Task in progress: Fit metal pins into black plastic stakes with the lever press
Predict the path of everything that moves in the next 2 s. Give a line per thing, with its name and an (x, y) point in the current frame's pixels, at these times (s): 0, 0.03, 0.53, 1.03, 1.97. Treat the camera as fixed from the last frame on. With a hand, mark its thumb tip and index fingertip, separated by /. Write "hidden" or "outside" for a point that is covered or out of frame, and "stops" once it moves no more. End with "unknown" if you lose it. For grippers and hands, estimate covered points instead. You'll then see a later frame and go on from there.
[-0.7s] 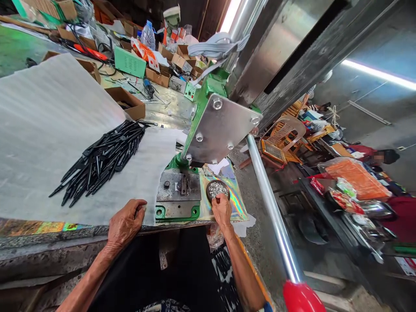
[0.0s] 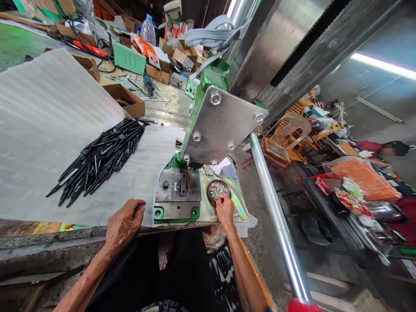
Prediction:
left hand: (141, 208)/(143, 204) (141, 208)/(143, 204) (141, 208)/(144, 204) (138, 213)/(144, 208) (112, 182)/(115, 173)
right hand: (217, 197)/(217, 199) (217, 197)/(218, 199) (220, 195)/(220, 199) (220, 201)/(222, 200) (219, 205)/(222, 203)

